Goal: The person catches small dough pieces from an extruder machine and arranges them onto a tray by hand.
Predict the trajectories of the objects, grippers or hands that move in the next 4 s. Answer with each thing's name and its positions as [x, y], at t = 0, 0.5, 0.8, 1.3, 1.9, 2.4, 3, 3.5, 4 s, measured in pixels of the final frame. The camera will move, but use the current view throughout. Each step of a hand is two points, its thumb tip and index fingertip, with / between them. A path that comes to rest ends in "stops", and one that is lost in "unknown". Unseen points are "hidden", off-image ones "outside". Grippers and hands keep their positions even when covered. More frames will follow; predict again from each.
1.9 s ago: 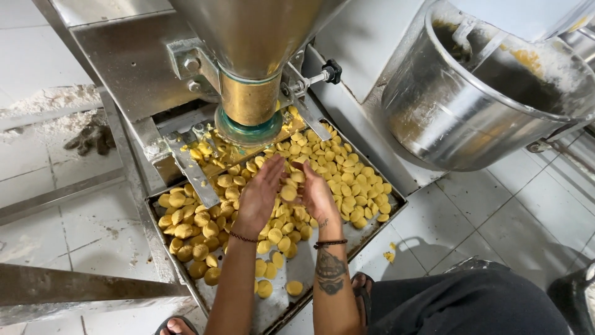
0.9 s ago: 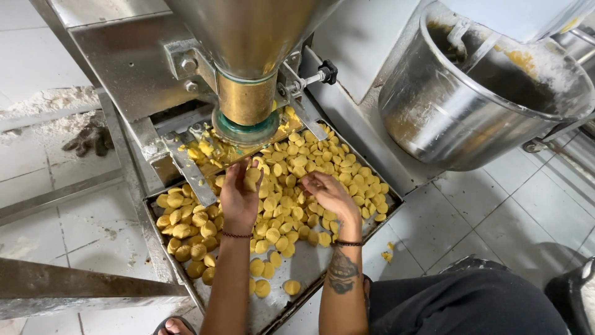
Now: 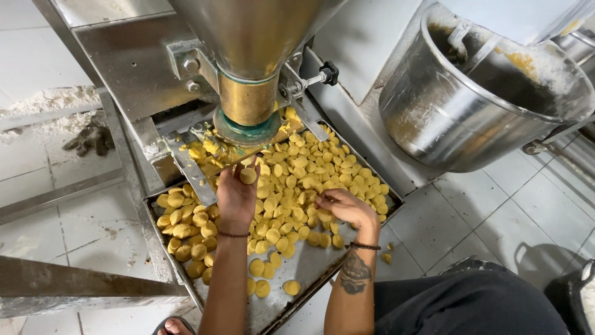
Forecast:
yellow dough pieces: [247, 175] [258, 172] [315, 182] [333, 192] hidden hidden hidden hidden hidden
yellow dough pieces: hidden hidden hidden [252, 174] [252, 177] [294, 187] hidden hidden hidden
yellow dough pieces: hidden hidden hidden hidden hidden hidden [249, 173] [278, 171] hidden
left hand: [226, 168]/[237, 158] [238, 166]/[249, 157] [234, 164]/[250, 154] [227, 168]/[236, 165] [241, 170]/[242, 164] [254, 167]/[271, 158] [230, 168]/[239, 158] [251, 163]/[267, 157] [229, 168]/[240, 158]
right hand: [319, 199]/[318, 209] [298, 176]/[295, 179] [310, 181]/[306, 176] [330, 195]/[326, 195] [314, 197]/[309, 193] [308, 168]/[293, 175] [288, 212]/[290, 209] [307, 158]/[284, 166] [293, 218]/[292, 216]

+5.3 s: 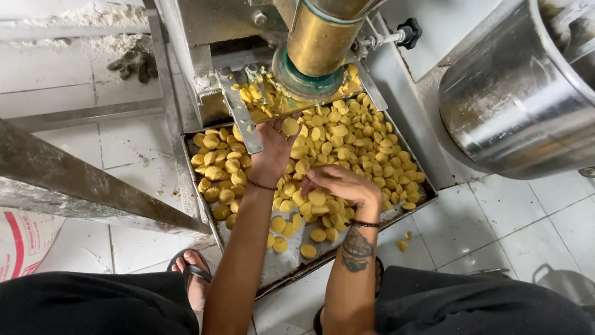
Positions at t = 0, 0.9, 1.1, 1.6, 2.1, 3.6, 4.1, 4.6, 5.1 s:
yellow dough pieces: [290, 127] [322, 156] hidden hidden hidden hidden hidden hidden hidden
yellow dough pieces: hidden hidden hidden [291, 129] [327, 157] hidden hidden hidden hidden
yellow dough pieces: hidden hidden hidden hidden hidden hidden [289, 127] [294, 128] [313, 170]
left hand: [263, 119]/[274, 115] [282, 113]/[302, 110] [270, 116]/[283, 115] [277, 118]/[287, 108] [292, 116]/[317, 113] [285, 118]/[304, 108] [290, 112]/[317, 108] [294, 111]/[321, 111] [276, 113]/[300, 108]
right hand: [300, 170]/[297, 178] [337, 135]/[315, 141] [308, 167]/[302, 175] [317, 161]/[307, 158] [339, 132]/[335, 139] [338, 134]/[317, 139] [311, 159]/[306, 152] [314, 158]/[307, 149] [315, 150]/[305, 153]

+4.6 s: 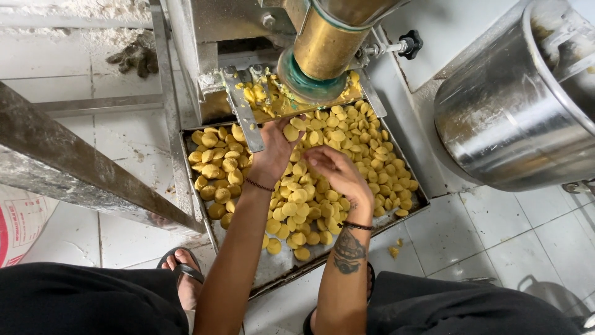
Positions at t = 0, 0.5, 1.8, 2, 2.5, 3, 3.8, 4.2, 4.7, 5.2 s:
yellow dough pieces: [293, 130] [309, 173] hidden hidden hidden hidden hidden hidden hidden hidden
yellow dough pieces: hidden hidden [302, 163] [289, 165] hidden hidden hidden hidden hidden hidden
yellow dough pieces: hidden hidden hidden hidden [287, 130] [324, 150] hidden hidden hidden hidden
yellow dough pieces: hidden hidden hidden hidden hidden hidden [287, 130] [314, 142] hidden hidden
left hand: [293, 114]/[320, 115] [275, 115]/[298, 112] [271, 120]/[292, 115] [260, 121]/[278, 123] [273, 132]/[287, 125] [300, 119]/[323, 123] [302, 138]/[306, 125] [296, 149]/[300, 131] [285, 150]/[296, 132] [284, 150]/[298, 134]
right hand: [311, 161]/[304, 152] [312, 154]/[302, 156] [308, 142]/[296, 145] [280, 168]/[277, 160] [289, 168]/[281, 159] [347, 131]/[322, 133] [290, 176]/[281, 177] [338, 130]/[313, 134] [311, 163]/[307, 167] [317, 155]/[305, 157]

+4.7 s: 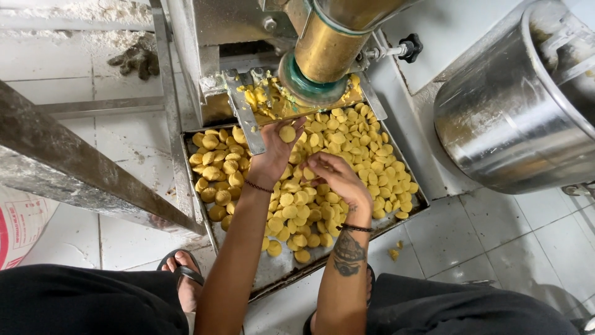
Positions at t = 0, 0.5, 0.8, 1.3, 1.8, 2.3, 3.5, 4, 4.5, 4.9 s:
yellow dough pieces: [287, 134] [294, 130] [317, 155] hidden hidden hidden hidden hidden hidden hidden
yellow dough pieces: hidden hidden hidden hidden [296, 132] [303, 179] hidden hidden hidden hidden
yellow dough pieces: hidden hidden hidden hidden hidden hidden hidden [289, 131] [320, 149] hidden
left hand: [286, 151]/[296, 133] [285, 152]/[298, 136] [296, 155]/[305, 139] [309, 145]/[315, 133] [304, 128]/[320, 124] [280, 119]/[299, 109] [269, 125]/[286, 116] [254, 145]/[276, 134] [291, 118]/[320, 119] [266, 133]/[277, 117]
right hand: [312, 164]/[307, 168] [317, 156]/[306, 158] [342, 137]/[323, 141] [306, 197]/[288, 183] [320, 148]/[308, 144] [303, 160]/[297, 157] [302, 174]/[296, 179] [307, 174]/[296, 179] [346, 133]/[323, 134] [313, 195]/[297, 199]

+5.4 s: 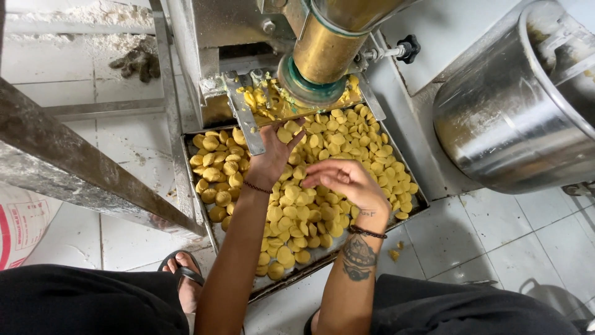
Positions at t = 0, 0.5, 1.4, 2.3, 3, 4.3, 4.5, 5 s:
yellow dough pieces: [287, 132] [316, 157] hidden hidden hidden hidden hidden hidden
left hand: [265, 149]/[289, 134] [272, 121]/[310, 118] [270, 121]/[302, 114] [290, 131]/[276, 140] [276, 131]/[283, 122] [284, 123]/[290, 119] [270, 124]/[281, 113] [288, 121]/[298, 120]
right hand: [320, 184]/[304, 175] [337, 140]/[324, 140] [330, 150]/[317, 151] [370, 186]/[364, 177] [362, 193]/[351, 189] [328, 148]/[310, 140] [330, 146]/[311, 140] [336, 141]/[318, 139]

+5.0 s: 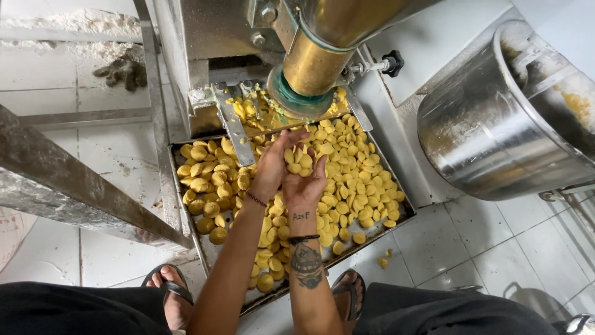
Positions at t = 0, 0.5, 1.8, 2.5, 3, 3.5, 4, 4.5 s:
handful of yellow dough discs: [299, 162] [310, 178] [317, 186] [317, 186] [312, 177] [317, 180] [320, 187] [315, 181]
left hand: [278, 133]/[288, 132] [264, 133]/[271, 136] [258, 135]/[270, 137] [259, 135]/[271, 131] [268, 129]/[285, 119] [259, 133]/[272, 123] [257, 133]/[275, 121] [270, 136]/[288, 131]
right hand: [326, 153]/[308, 151] [334, 156]/[319, 165] [334, 158]/[328, 173] [334, 160]/[328, 169] [329, 154]/[316, 144] [335, 154]/[319, 140] [339, 160]/[329, 166] [334, 155]/[315, 140]

